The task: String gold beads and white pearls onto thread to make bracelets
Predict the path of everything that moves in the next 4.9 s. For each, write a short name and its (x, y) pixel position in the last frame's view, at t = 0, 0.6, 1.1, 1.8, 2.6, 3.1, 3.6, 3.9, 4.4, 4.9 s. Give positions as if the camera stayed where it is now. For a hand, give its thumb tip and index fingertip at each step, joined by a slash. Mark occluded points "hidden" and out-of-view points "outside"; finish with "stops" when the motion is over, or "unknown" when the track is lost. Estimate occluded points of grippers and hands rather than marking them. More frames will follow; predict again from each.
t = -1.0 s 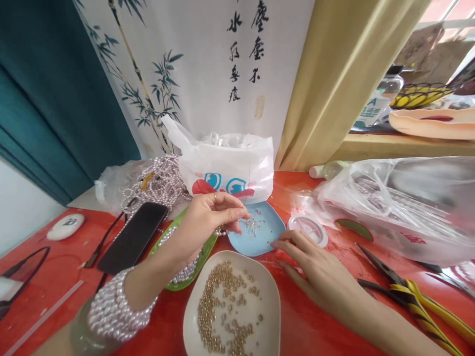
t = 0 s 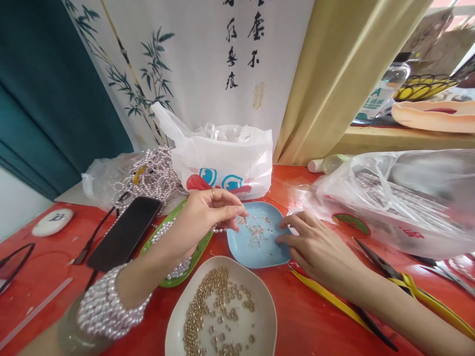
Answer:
short strand of white pearls and gold beads: (217, 230) (217, 230) (218, 231) (218, 231) (219, 230) (220, 230) (219, 231) (219, 232) (223, 249) (240, 289)
left hand: (245, 207)/(242, 209) (246, 207)/(243, 210) (247, 207)/(243, 211) (248, 209)/(243, 212) (247, 210)/(244, 212) (248, 211)/(243, 213) (248, 210)/(245, 213) (250, 211)/(245, 213) (259, 226)/(253, 226) (267, 249)/(256, 246)
right hand: (289, 240)/(276, 246) (285, 229)/(268, 232) (291, 236)/(277, 244) (294, 244)/(266, 248) (282, 221)/(269, 225) (280, 220)/(268, 223) (275, 227)/(256, 230) (274, 217)/(264, 221) (261, 232)/(246, 230) (314, 260)/(306, 272)

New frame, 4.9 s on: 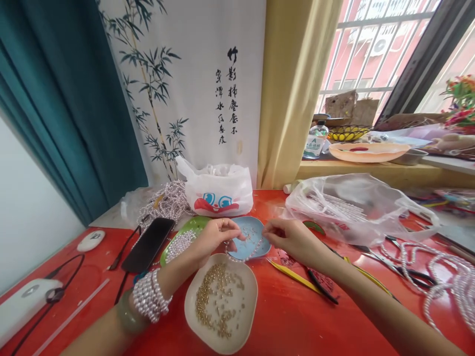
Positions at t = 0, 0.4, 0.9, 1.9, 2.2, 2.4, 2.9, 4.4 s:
short strand of white pearls and gold beads: (232, 256) (241, 263) (245, 262) (257, 263) (253, 282) (251, 291) (255, 288) (271, 268)
left hand: (244, 231)/(240, 232) (230, 231)/(227, 231) (214, 235)/(212, 234) (223, 231)/(221, 231) (233, 241)/(232, 240) (247, 249)/(242, 250) (242, 254)/(241, 256) (232, 276)/(237, 277)
right hand: (270, 236)/(267, 244) (281, 247)/(280, 257) (290, 266)/(284, 269) (292, 289)/(295, 295) (292, 275)/(291, 275) (268, 266)/(260, 259) (249, 268)/(247, 278) (284, 292)/(280, 300)

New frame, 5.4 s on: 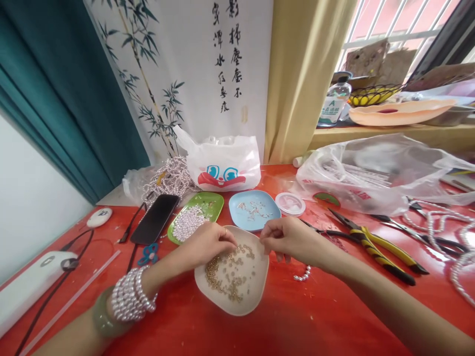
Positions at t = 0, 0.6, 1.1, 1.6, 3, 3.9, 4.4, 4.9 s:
short strand of white pearls and gold beads: (304, 276) (287, 280) (285, 287) (284, 287) (282, 288) (291, 246) (320, 250) (354, 254)
left hand: (233, 245)/(238, 249) (239, 230)/(241, 224) (236, 227)/(234, 222) (237, 230)/(235, 225) (245, 237)/(244, 239) (291, 238)/(293, 245) (330, 219)/(331, 233) (236, 241)/(241, 242)
right hand: (270, 244)/(264, 249) (257, 242)/(255, 247) (263, 260)/(258, 262) (261, 260)/(256, 260) (247, 248)/(249, 257) (292, 198)/(286, 205) (369, 164)/(357, 165) (359, 166)/(344, 165)

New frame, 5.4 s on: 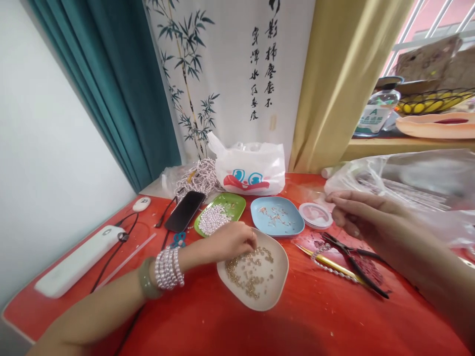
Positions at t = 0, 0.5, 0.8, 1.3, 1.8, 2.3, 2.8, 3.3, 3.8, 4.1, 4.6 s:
short strand of white pearls and gold beads: (330, 269) (329, 268) (322, 266) (314, 261) (294, 276) (294, 276) (293, 277) (304, 270) (329, 289) (336, 277) (307, 257)
left hand: (254, 249)/(257, 254) (260, 245)/(260, 248) (260, 242)/(261, 246) (263, 237)/(263, 237) (265, 228)/(264, 225) (264, 229)/(264, 226) (265, 229)/(263, 224) (276, 224)/(274, 224) (312, 206)/(318, 212) (339, 236)/(333, 238) (294, 200)/(286, 201)
right hand: (331, 200)/(327, 205) (317, 206)/(319, 218) (306, 213)/(306, 224) (291, 229)/(297, 242) (285, 252)/(284, 263) (284, 253)/(283, 263) (283, 252)/(282, 261) (288, 243)/(275, 243) (327, 207)/(318, 213) (344, 189)/(339, 197) (332, 259)/(301, 265)

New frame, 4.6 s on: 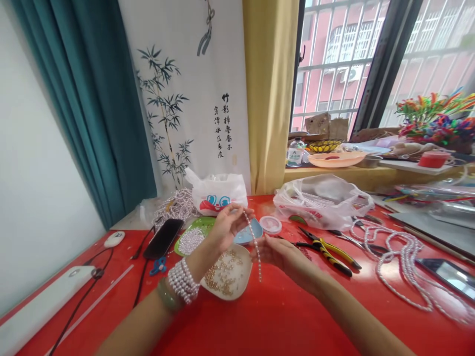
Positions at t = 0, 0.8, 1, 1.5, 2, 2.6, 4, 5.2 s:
short strand of white pearls and gold beads: (255, 242) (241, 235) (237, 233) (238, 233) (237, 232) (237, 231) (239, 232) (236, 226)
left hand: (245, 208)/(241, 210) (223, 205)/(222, 205) (222, 204)/(221, 203) (221, 202)/(220, 202) (222, 200)/(219, 200) (220, 201)/(218, 201) (221, 203)/(219, 202) (217, 202)/(216, 201)
right hand: (264, 236)/(252, 248) (258, 254)/(251, 260) (258, 256)/(250, 261) (253, 262)/(246, 265) (251, 260)/(247, 272) (255, 259)/(250, 267) (256, 260)/(252, 269) (255, 252)/(252, 260)

